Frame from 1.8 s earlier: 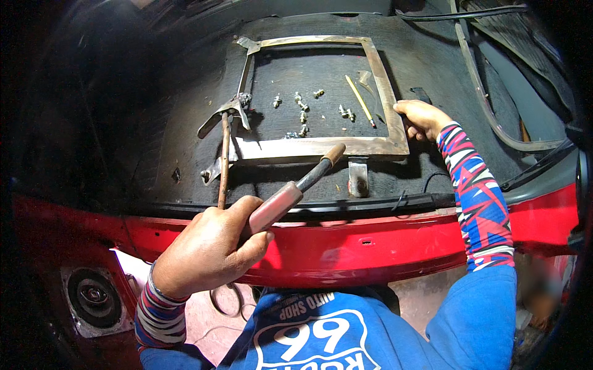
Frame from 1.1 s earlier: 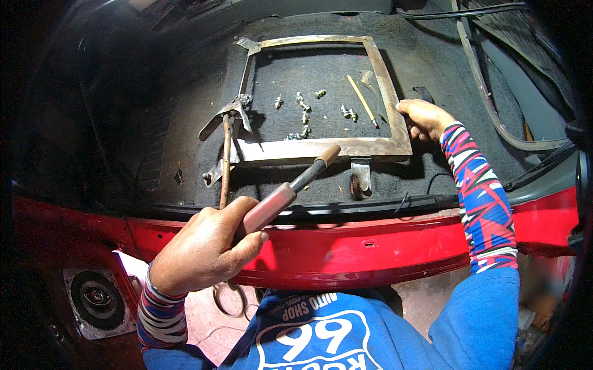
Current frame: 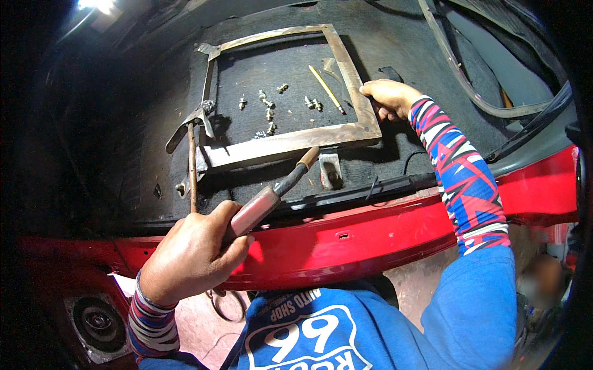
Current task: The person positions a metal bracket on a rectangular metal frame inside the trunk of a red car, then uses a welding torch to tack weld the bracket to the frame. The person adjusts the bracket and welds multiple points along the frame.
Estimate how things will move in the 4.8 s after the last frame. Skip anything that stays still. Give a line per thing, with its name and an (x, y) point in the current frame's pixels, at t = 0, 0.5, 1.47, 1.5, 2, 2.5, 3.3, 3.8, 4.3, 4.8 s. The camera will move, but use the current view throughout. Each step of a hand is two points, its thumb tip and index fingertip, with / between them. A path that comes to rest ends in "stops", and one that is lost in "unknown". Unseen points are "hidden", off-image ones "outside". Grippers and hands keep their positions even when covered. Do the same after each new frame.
welding torch with red handle: (260, 203) (264, 202) (264, 202) (263, 202) (260, 203) (263, 200) (263, 200) (262, 200) (263, 199) (210, 197)
left hand: (248, 238)/(231, 230) (252, 237)/(239, 220) (251, 236)/(239, 220) (251, 236)/(238, 220) (248, 239)/(237, 222) (250, 235)/(235, 225) (251, 237)/(235, 226) (250, 235)/(234, 226) (251, 234)/(236, 222) (205, 235)/(206, 215)

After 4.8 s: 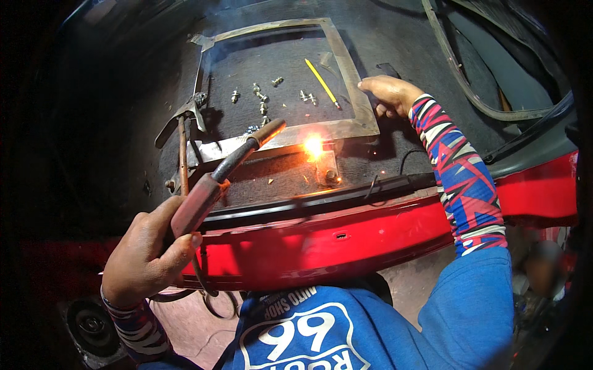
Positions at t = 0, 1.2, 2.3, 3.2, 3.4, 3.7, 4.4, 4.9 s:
welding torch with red handle: (202, 196) (255, 186) (275, 188) (277, 190) (278, 190) (277, 190) (273, 187) (264, 184)
left hand: (198, 237)/(198, 214) (248, 229)/(237, 205) (262, 229)/(247, 217) (265, 232)/(252, 211) (265, 231)/(250, 214) (263, 229)/(251, 213) (263, 229)/(250, 210) (258, 226)/(243, 205)

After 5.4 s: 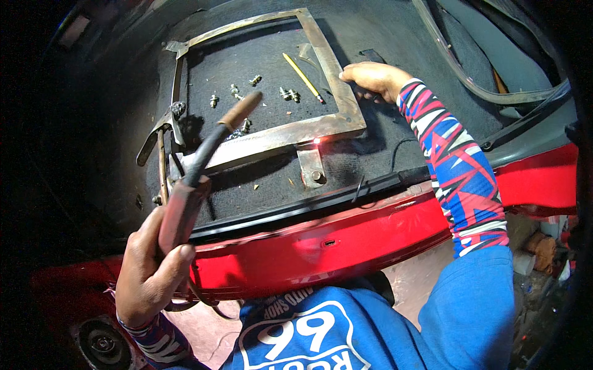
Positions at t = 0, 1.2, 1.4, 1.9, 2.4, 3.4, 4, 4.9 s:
welding torch with red handle: (187, 199) (121, 185) (132, 183) (128, 197) stops
left hand: (191, 242)/(188, 211) (129, 204)/(117, 192) (138, 201)/(126, 189) (107, 182)/(112, 183) (314, 322)/(319, 317) outside (270, 352)/(269, 354) (209, 355)/(206, 351)
right hand: (340, 77)/(341, 85) (337, 77)/(347, 94) (334, 66)/(354, 79) (340, 52)/(346, 59) (324, 46)/(329, 61) (323, 52)/(338, 61) (320, 71)/(337, 81) (260, 44)/(284, 38)

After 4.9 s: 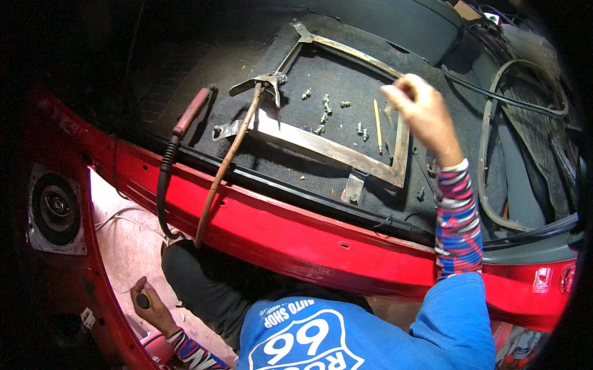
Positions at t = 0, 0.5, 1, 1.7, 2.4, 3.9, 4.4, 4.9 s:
clear plastic bottle: (145, 303) (127, 309) (252, 190) (192, 207) (164, 227) (124, 320) (134, 317) hidden
left hand: (146, 287)/(144, 282) (73, 273)/(89, 237) (175, 205)/(169, 154) (151, 271)/(140, 144) (158, 266)/(116, 235) (103, 310)/(93, 285) (129, 312)/(105, 303) (170, 286)/(167, 281)
right hand: (385, 91)/(396, 97) (191, 351)/(130, 249) (261, 243)/(271, 166) (316, 228)/(231, 186) (194, 224)/(164, 202) (184, 297)/(171, 272) (428, 140)/(442, 146) (428, 148)/(437, 152)

